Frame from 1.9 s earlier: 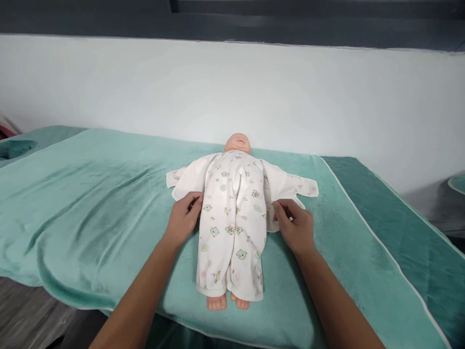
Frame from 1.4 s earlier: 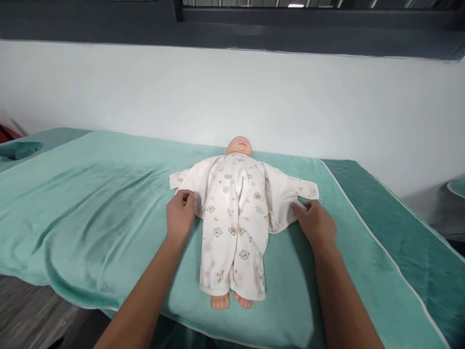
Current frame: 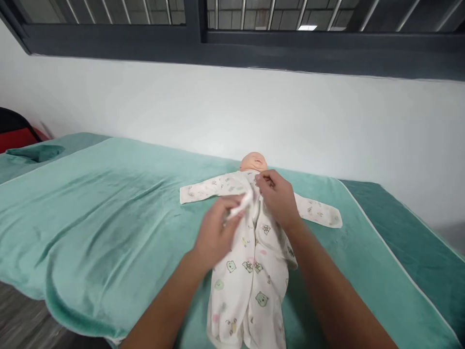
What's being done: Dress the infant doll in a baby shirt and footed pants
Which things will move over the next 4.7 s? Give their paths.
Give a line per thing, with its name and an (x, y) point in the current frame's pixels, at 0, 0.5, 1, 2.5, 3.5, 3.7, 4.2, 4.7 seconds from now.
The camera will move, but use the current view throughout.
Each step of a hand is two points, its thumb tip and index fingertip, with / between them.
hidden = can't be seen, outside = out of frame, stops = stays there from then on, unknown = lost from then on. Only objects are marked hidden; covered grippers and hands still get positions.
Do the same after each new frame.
left hand: (237, 212)/(237, 209) (236, 230)/(245, 222) (243, 215)/(254, 211) (259, 172)/(258, 172) (252, 176)/(260, 175) (249, 176)/(257, 175) (248, 176)/(256, 175) (247, 178)/(257, 179)
right hand: (258, 177)/(258, 184) (244, 178)/(244, 177) (271, 174)/(271, 177) (257, 177)/(257, 176) (262, 181)/(257, 180) (260, 181)/(255, 180) (260, 186)/(253, 177) (266, 184)/(259, 178)

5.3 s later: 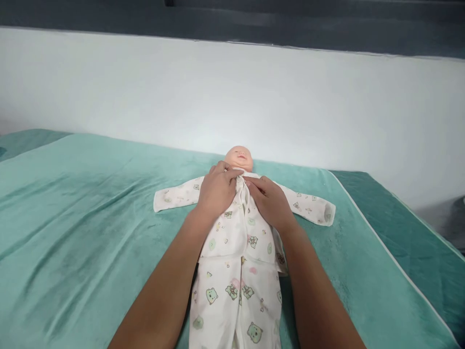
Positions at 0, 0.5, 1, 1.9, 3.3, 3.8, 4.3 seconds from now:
left hand: (232, 177)/(244, 173) (235, 176)/(242, 176) (239, 187)/(240, 190) (244, 185)/(243, 185) (240, 198)/(236, 205) (245, 213)/(240, 212) (245, 210)/(243, 214)
right hand: (250, 181)/(240, 181) (248, 193)/(247, 183) (247, 192)/(249, 195) (240, 190)/(245, 189) (242, 211)/(258, 220) (251, 211)/(258, 222) (251, 208)/(253, 215)

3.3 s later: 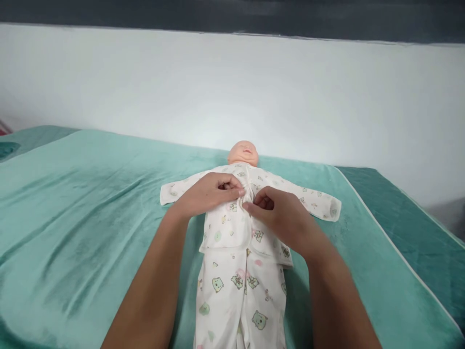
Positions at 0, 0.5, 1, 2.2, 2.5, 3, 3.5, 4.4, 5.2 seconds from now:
left hand: (245, 191)/(241, 197) (250, 206)/(245, 204) (251, 202)/(248, 206) (255, 204)/(251, 201) (256, 204)/(250, 199) (246, 207)/(243, 203) (232, 171)/(235, 171) (244, 175)/(251, 166) (165, 198)/(168, 182)
right hand: (247, 203)/(263, 212) (256, 203)/(263, 215) (256, 200)/(258, 207) (254, 191)/(259, 203) (253, 191)/(257, 203) (253, 192)/(256, 198) (272, 180)/(270, 180) (254, 177)/(247, 171) (322, 216)/(323, 205)

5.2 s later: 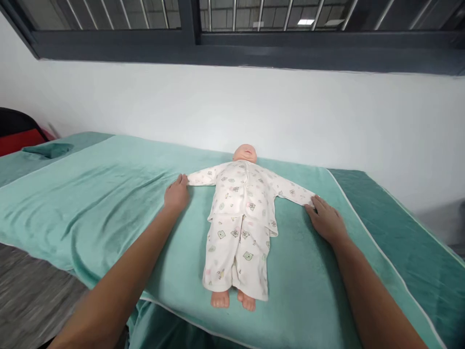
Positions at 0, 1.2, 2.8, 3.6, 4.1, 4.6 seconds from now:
white printed baby shirt: (244, 191) (243, 191) (243, 191) (243, 191) (245, 186) (252, 180)
white printed baby pants: (237, 255) (237, 255) (236, 250) (236, 256) (238, 253) (243, 238)
infant doll: (241, 211) (241, 211) (241, 211) (241, 211) (243, 207) (248, 199)
left hand: (183, 186)/(185, 174) (200, 275)/(207, 263) (223, 298)/(235, 281) (202, 251)/(205, 243) (231, 186)/(231, 184) (233, 181)/(234, 179)
right hand: (307, 204)/(310, 197) (243, 281)/(241, 280) (261, 291)/(257, 282) (282, 261)/(281, 258) (268, 188)/(264, 185) (285, 184)/(278, 181)

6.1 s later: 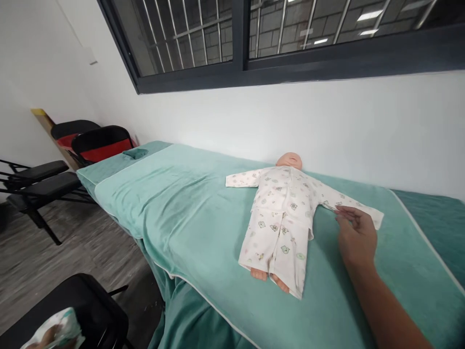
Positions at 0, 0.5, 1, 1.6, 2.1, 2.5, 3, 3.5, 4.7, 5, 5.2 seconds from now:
bundle of white clothes with teal print: hidden hidden (272, 231) (390, 254) (401, 292) (421, 299) stops
right hand: (339, 214)/(343, 208) (289, 252)/(290, 235) (265, 268)/(293, 207) (404, 282)/(426, 232) (414, 310)/(440, 283) (437, 275)/(457, 264) (300, 171)/(298, 168) stops

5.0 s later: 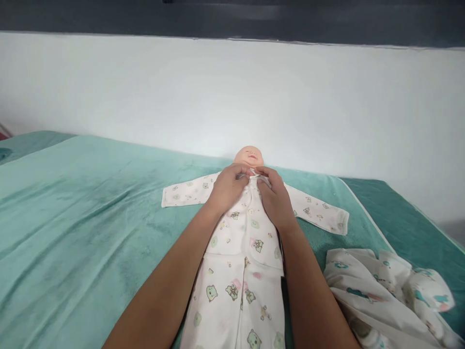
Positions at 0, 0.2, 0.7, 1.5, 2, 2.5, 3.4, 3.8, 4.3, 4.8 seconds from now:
left hand: (247, 176)/(255, 177) (246, 177)/(255, 175) (243, 191)/(250, 191) (239, 192)/(255, 188) (237, 191)/(254, 190) (245, 205)/(251, 207) (248, 213)/(248, 219) (250, 214)/(250, 219) (251, 211)/(258, 207) (245, 211)/(250, 198)
right hand: (261, 180)/(255, 170) (266, 180)/(258, 171) (265, 199)/(254, 194) (266, 197)/(257, 190) (264, 198)/(257, 192) (272, 203)/(261, 203) (263, 209)/(253, 206) (263, 211)/(252, 207) (266, 206)/(255, 202) (259, 199)/(250, 198)

